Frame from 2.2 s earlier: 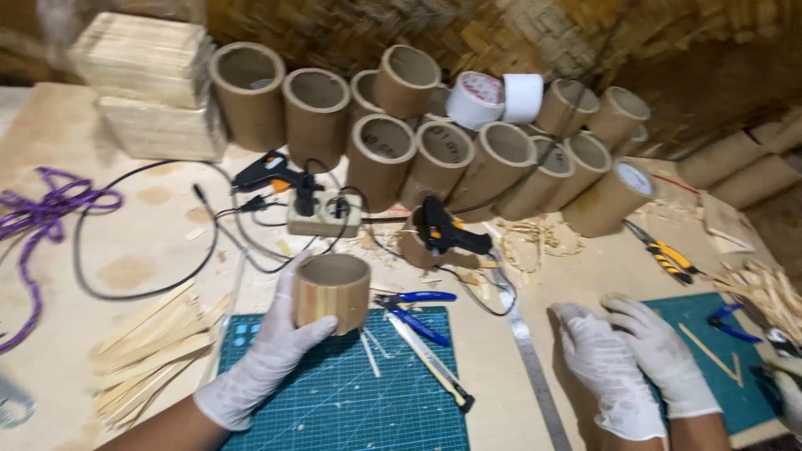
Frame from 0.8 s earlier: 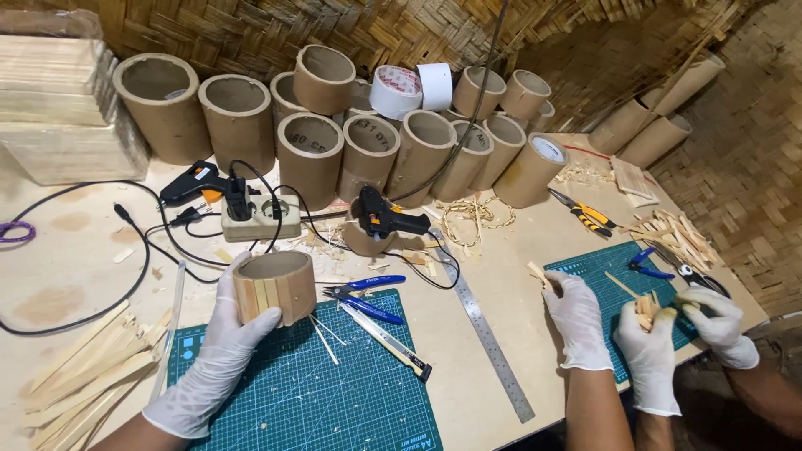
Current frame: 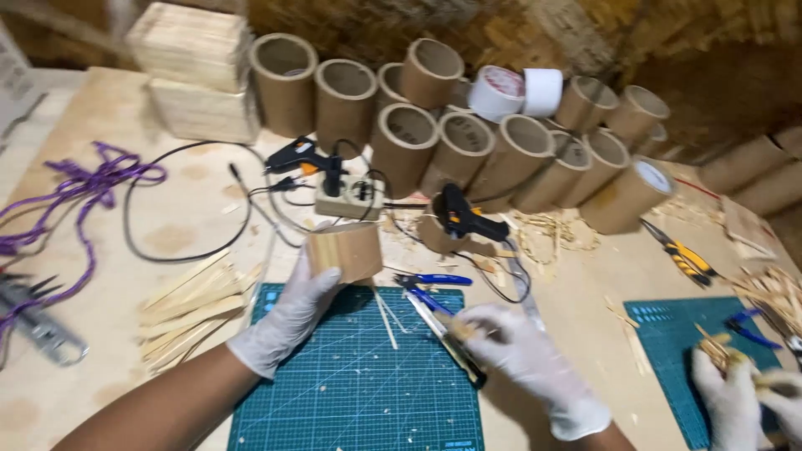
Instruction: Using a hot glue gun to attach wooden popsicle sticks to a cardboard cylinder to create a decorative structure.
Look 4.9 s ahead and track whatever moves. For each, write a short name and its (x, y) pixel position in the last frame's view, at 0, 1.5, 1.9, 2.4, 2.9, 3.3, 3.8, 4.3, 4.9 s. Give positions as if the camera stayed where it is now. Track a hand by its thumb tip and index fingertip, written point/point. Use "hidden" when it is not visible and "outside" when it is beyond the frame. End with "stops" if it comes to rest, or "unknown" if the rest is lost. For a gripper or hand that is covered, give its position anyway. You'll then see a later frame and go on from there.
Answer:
short cardboard cylinder clad with sticks: (345, 252) (352, 268) stops
small bunch of wooden sticks: (464, 331) (393, 349) stops
left hand: (339, 271)/(338, 226) (357, 293)/(335, 231) (359, 291)/(334, 231) (361, 294)/(336, 231) (354, 289)/(330, 230) stops
right hand: (456, 334)/(451, 329) (381, 262)/(379, 255) (378, 262)/(376, 256) (377, 262)/(375, 254) (361, 295)/(363, 239) stops

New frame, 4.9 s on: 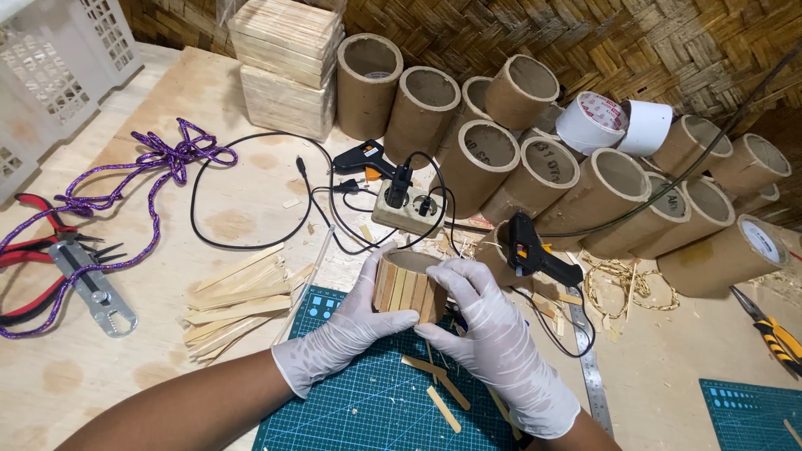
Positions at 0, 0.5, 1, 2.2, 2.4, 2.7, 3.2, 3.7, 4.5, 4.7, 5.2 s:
black hot glue gun: (534, 251) (534, 251) (534, 251) (534, 251) (534, 251) (534, 251) (534, 251) (534, 251) (534, 251) (526, 246) (537, 302)
wooden popsicle stick: (427, 298) (427, 299) (427, 299) (427, 301) (428, 302) (427, 302) (427, 301) (425, 298) (415, 285) (411, 285) (395, 282)
left hand: (414, 315)/(394, 243) (415, 315)/(395, 242) (414, 315)/(396, 243) (413, 319)/(394, 240) (414, 321)/(394, 241) (414, 320)/(394, 241) (413, 318)/(393, 240) (410, 317)/(392, 240) (412, 304)/(389, 241) (412, 296)/(390, 232) (394, 299)/(390, 242)
right hand: (418, 323)/(432, 268) (413, 331)/(430, 262) (415, 326)/(432, 265) (406, 344)/(428, 265) (405, 331)/(424, 267) (405, 330)/(425, 267) (405, 328)/(423, 267) (407, 326)/(428, 264) (528, 289)/(544, 226) (531, 282)/(542, 236) (510, 332)/(520, 313)

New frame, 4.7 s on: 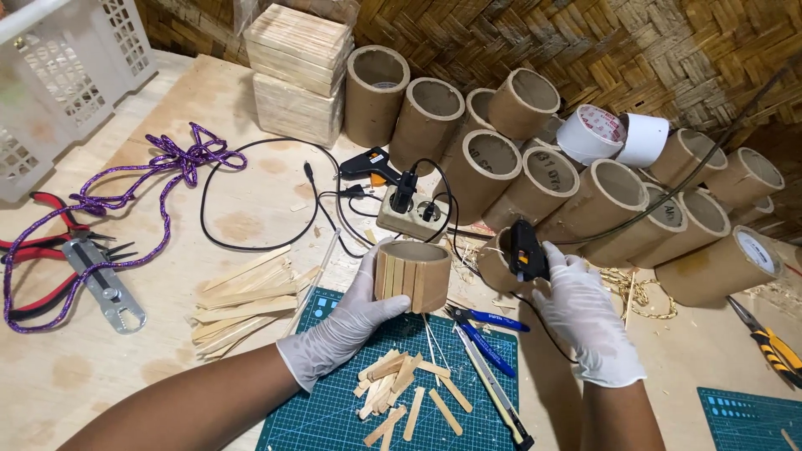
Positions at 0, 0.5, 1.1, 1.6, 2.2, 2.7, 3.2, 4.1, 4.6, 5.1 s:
black hot glue gun: (529, 253) (539, 308) (485, 350) (483, 347) (482, 347) (483, 347) (480, 347) (532, 265) (521, 262) (521, 262)
wooden popsicle stick: (417, 288) (402, 285) (418, 299) (417, 303) (418, 303) (418, 303) (418, 302) (400, 290) (411, 289) (411, 290)
left hand: (420, 298)/(397, 237) (402, 301)/(397, 246) (411, 311)/(398, 247) (411, 311)/(402, 252) (411, 312)/(401, 251) (410, 312)/(404, 254) (410, 312)/(403, 252) (405, 302)/(387, 244) stops
right hand: (534, 288)/(544, 244) (515, 335)/(524, 317) (469, 378)/(472, 356) (462, 377)/(469, 355) (463, 378)/(469, 353) (464, 379)/(474, 350) (461, 378)/(468, 353) (542, 295)/(545, 259) (408, 375)/(405, 366) (440, 367)/(422, 352)

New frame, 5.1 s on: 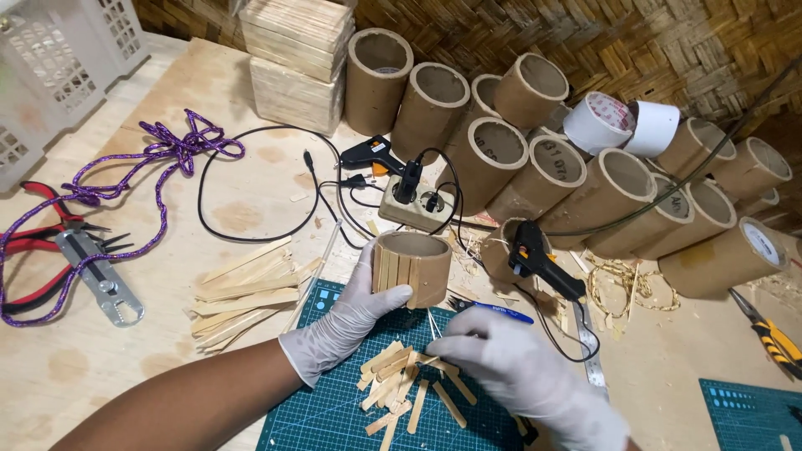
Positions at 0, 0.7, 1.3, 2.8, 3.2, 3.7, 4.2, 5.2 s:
short cardboard cylinder clad with sticks: (411, 268) (421, 284) (420, 291) (414, 281) stops
wooden popsicle stick: (430, 360) (451, 312) (436, 309) (430, 294) stops
left hand: (409, 289)/(394, 237) (412, 303)/(406, 247) (425, 314)/(418, 249) (410, 298)/(400, 243) stops
right hand: (444, 358)/(425, 343) (471, 305)/(467, 290) (448, 292)/(444, 286) (421, 327)/(438, 258) stops

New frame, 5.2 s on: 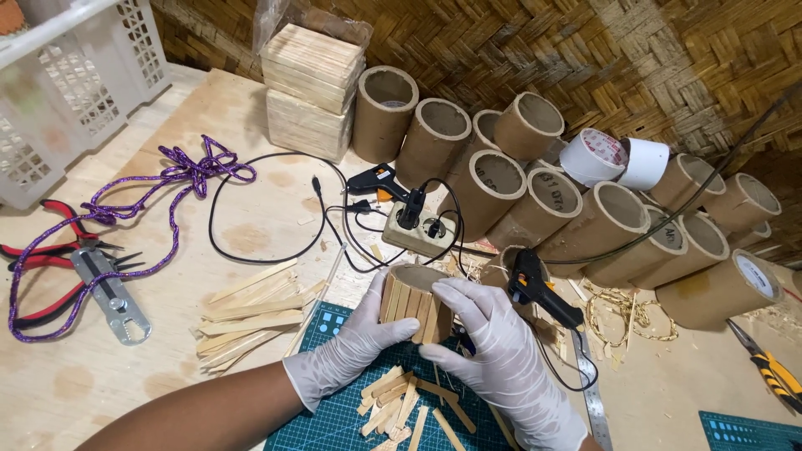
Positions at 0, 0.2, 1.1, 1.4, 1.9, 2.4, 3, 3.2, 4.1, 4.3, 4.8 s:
black hot glue gun: (538, 286) (538, 286) (538, 286) (530, 282) (510, 363) (479, 373) (479, 373) (479, 373) (480, 373) (480, 374) (474, 378)
right hand: (421, 349)/(439, 283) (432, 344)/(445, 283) (425, 363)/(441, 283) (530, 327)/(543, 274) (511, 389)/(522, 363) (499, 395)/(475, 367) (497, 391)/(470, 372) (497, 388)/(474, 371) (496, 385)/(484, 368) (493, 383)/(480, 369) (468, 398)/(471, 375)

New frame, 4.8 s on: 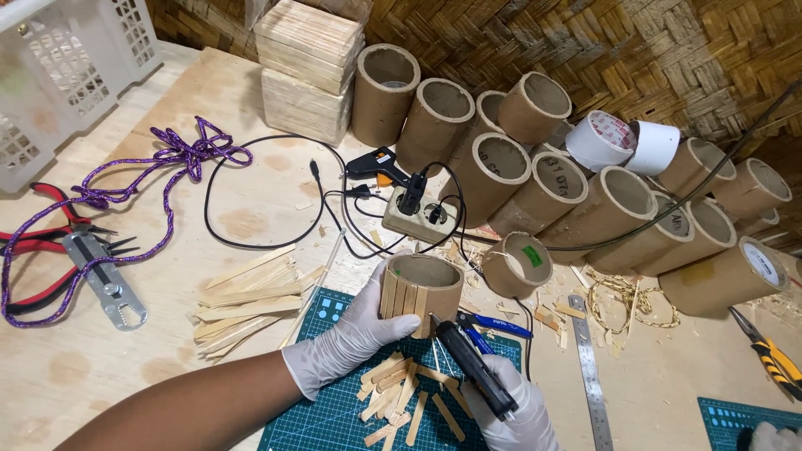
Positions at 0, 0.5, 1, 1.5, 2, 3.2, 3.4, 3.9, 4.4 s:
black hot glue gun: (475, 367) (480, 372) (537, 272) stops
wooden popsicle stick: hidden hidden hidden (398, 401) (459, 313) (441, 319) (439, 319) (437, 316) (432, 306)
right hand: (469, 386)/(472, 363) (501, 403)/(490, 363) (546, 305)/(553, 264) (413, 401)/(397, 400) (464, 324)/(457, 289) (448, 306)/(445, 297) (448, 305)/(444, 295) (441, 317)/(440, 285) (426, 334)/(436, 267)

